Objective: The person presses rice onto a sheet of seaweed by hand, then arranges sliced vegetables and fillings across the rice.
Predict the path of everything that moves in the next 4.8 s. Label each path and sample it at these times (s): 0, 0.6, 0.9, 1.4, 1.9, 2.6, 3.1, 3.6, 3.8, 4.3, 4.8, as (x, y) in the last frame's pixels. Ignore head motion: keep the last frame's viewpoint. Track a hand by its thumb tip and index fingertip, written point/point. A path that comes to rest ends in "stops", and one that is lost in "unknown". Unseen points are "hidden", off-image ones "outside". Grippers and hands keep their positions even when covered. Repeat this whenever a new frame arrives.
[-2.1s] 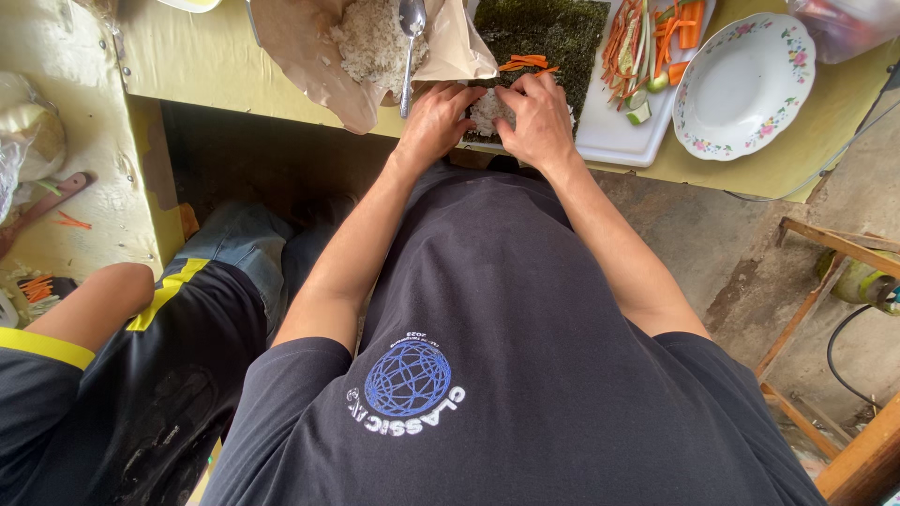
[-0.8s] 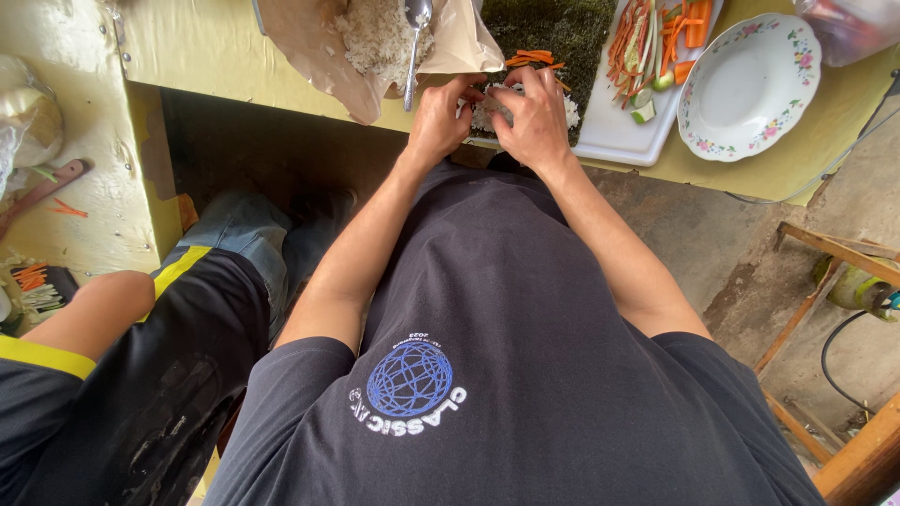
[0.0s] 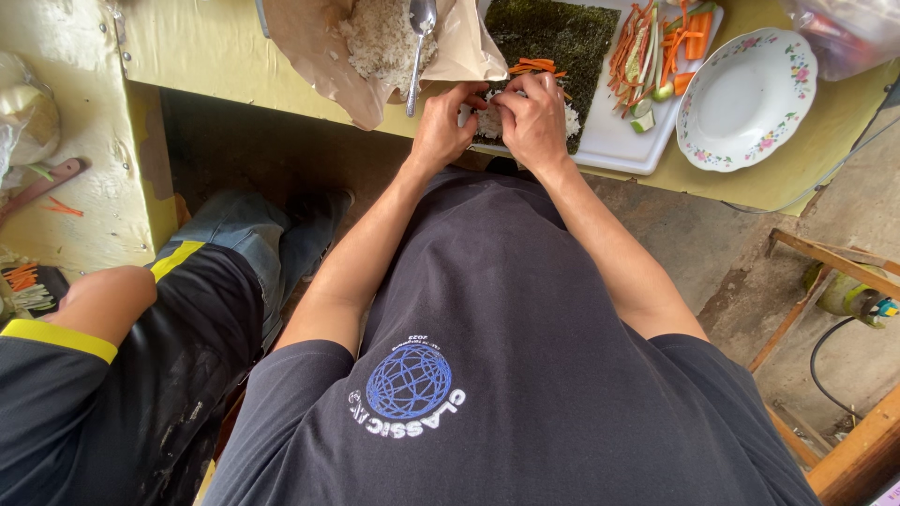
portion of white rice: (491, 121) (567, 124) (567, 124) (489, 120) (491, 119) (497, 109) (563, 120) (564, 121) (564, 123) (567, 120) (492, 118)
left hand: (472, 115)/(484, 82) (478, 108)/(478, 90) (469, 109)/(479, 101) (472, 106)/(477, 93) (458, 120)/(480, 85) (458, 122)/(477, 92) (456, 121)/(476, 98) stops
right hand: (501, 105)/(498, 104) (488, 118)/(491, 106) (489, 115)/(493, 108) (499, 119)/(495, 108) (502, 127)/(497, 106) (494, 126)/(488, 112) (477, 127)/(490, 101) (483, 119)/(493, 103) (486, 120)/(494, 102) (489, 115)/(491, 108) (497, 107)/(493, 103)

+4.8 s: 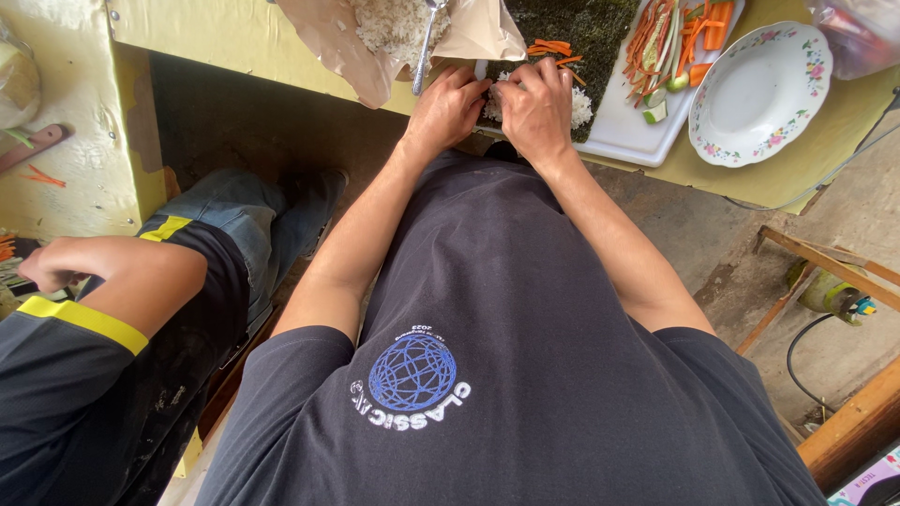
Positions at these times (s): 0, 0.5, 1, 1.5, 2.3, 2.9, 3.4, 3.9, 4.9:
portion of white rice: (499, 101) (498, 102) (498, 103) (501, 102) (500, 106) (576, 105) stops
left hand: (479, 100)/(486, 82) (486, 93)/(484, 87) (483, 96)/(481, 88) (479, 93)/(484, 84) (473, 91)/(485, 80) (478, 114)/(485, 79) stops
right hand: (504, 90)/(501, 85) (514, 87)/(506, 88) (512, 86)/(513, 81) (521, 90)/(506, 78) (489, 115)/(498, 91) stops

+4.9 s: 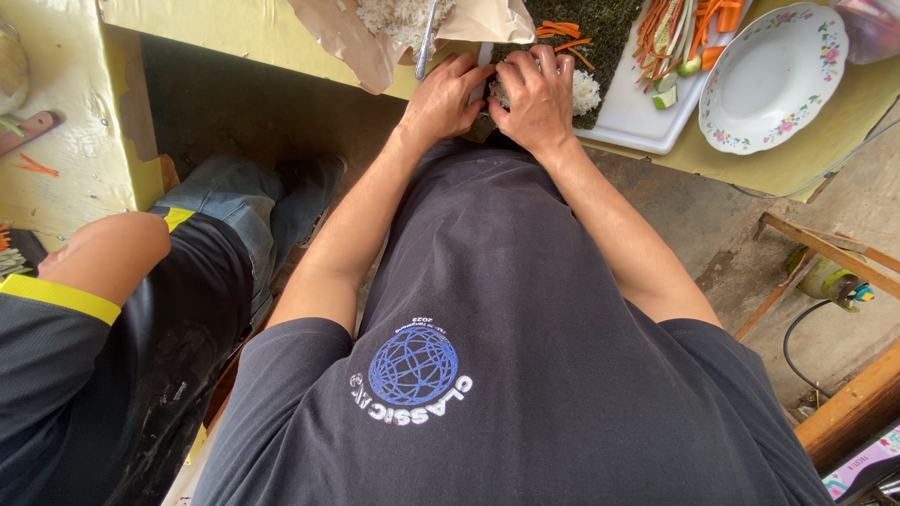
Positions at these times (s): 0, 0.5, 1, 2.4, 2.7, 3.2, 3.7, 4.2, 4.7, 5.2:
portion of white rice: (582, 93) (584, 93) (583, 93) (508, 84) (513, 85) (509, 88) (510, 89) (518, 91) stops
left hand: (480, 104)/(493, 65) (479, 104)/(492, 66) (479, 104)/(491, 66) (494, 89)/(489, 83) (491, 86)/(491, 74) (500, 83)/(494, 72) (499, 88)/(497, 76) (509, 85)/(505, 77) (516, 93)/(505, 75) (509, 78)/(503, 74)
right hand: (493, 96)/(503, 70) (493, 99)/(502, 69) (495, 93)/(503, 68) (511, 82)/(513, 84) (534, 84)/(516, 80) (520, 83)/(519, 74) (520, 82)/(519, 74) (543, 93)/(526, 43) (546, 107)/(538, 33) (548, 97)/(549, 44)

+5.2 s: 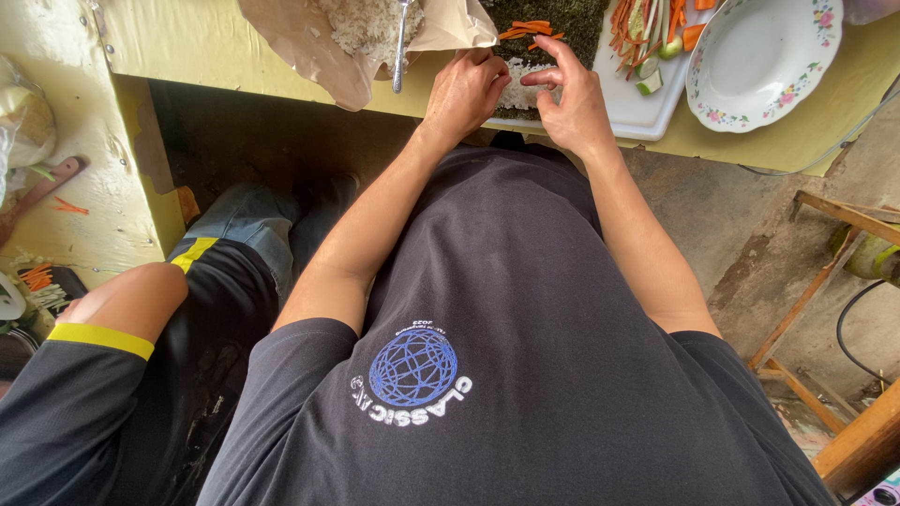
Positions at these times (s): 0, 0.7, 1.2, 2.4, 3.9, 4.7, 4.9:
right hand: (546, 92)/(542, 40) (518, 92)/(525, 44) (508, 87)/(510, 56) (534, 94)/(529, 74) (548, 104)/(536, 53) (549, 98)/(550, 54) (559, 89)/(557, 54)

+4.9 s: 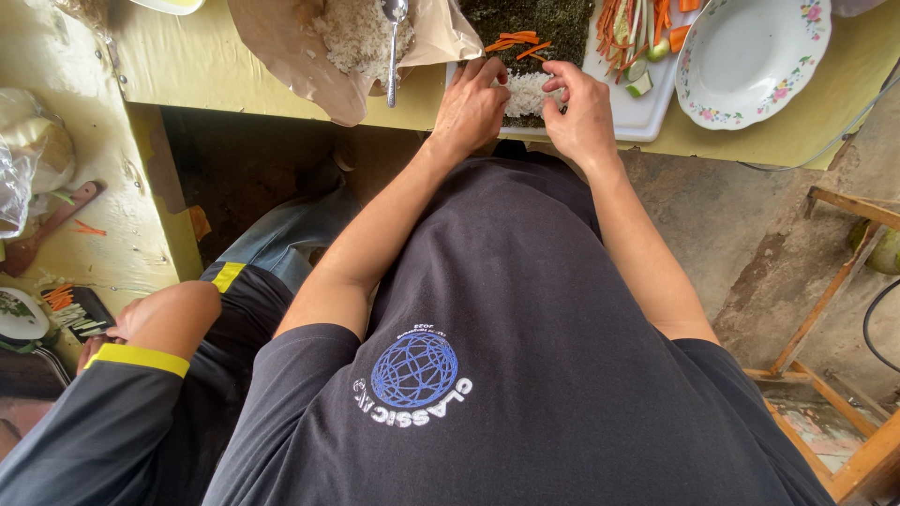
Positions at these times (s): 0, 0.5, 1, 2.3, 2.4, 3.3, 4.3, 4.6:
portion of white rice: (526, 94) (502, 103) stops
bunch of thin carrot sticks: (519, 39) (511, 53) (519, 37) (501, 95) stops
left hand: (502, 103)/(501, 104) (492, 97)/(488, 81) (482, 88)/(477, 69) (490, 104)/(491, 92) (491, 103)/(491, 95) (486, 95)/(487, 88) (468, 82)/(474, 71) (475, 88)/(480, 73)
right hand: (550, 100)/(546, 68) (526, 51)/(528, 46) (536, 37)/(533, 33) (509, 93)/(510, 92) (511, 93)/(511, 90) (519, 84)/(516, 84) (519, 47)/(522, 51) (515, 81)/(523, 79)

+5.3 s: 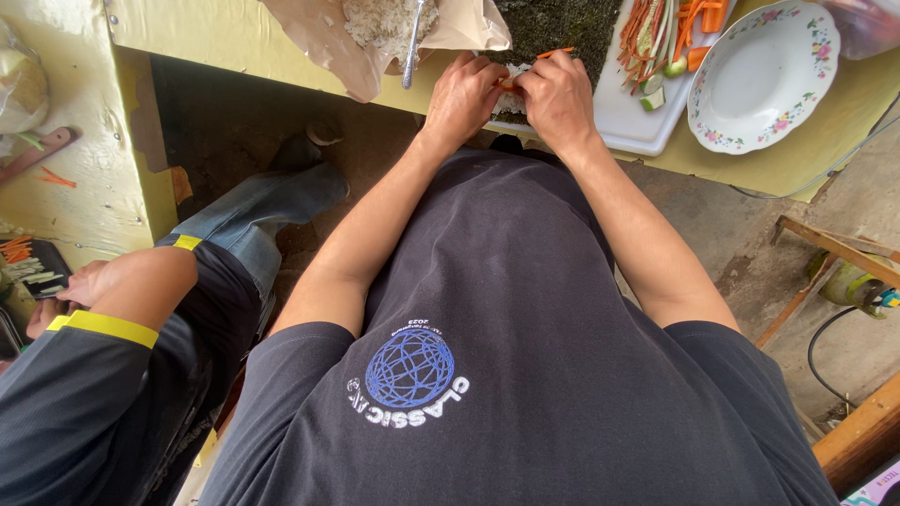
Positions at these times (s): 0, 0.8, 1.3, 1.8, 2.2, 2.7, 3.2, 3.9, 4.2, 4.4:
right hand: (518, 82)/(520, 82) (573, 52)/(567, 48) (560, 68)/(566, 56) (540, 70)/(540, 68) (526, 79)/(525, 77) (532, 84)/(533, 80) (546, 87)/(541, 80) (549, 89)/(546, 82) (534, 88)/(528, 67) (533, 85)/(532, 74)

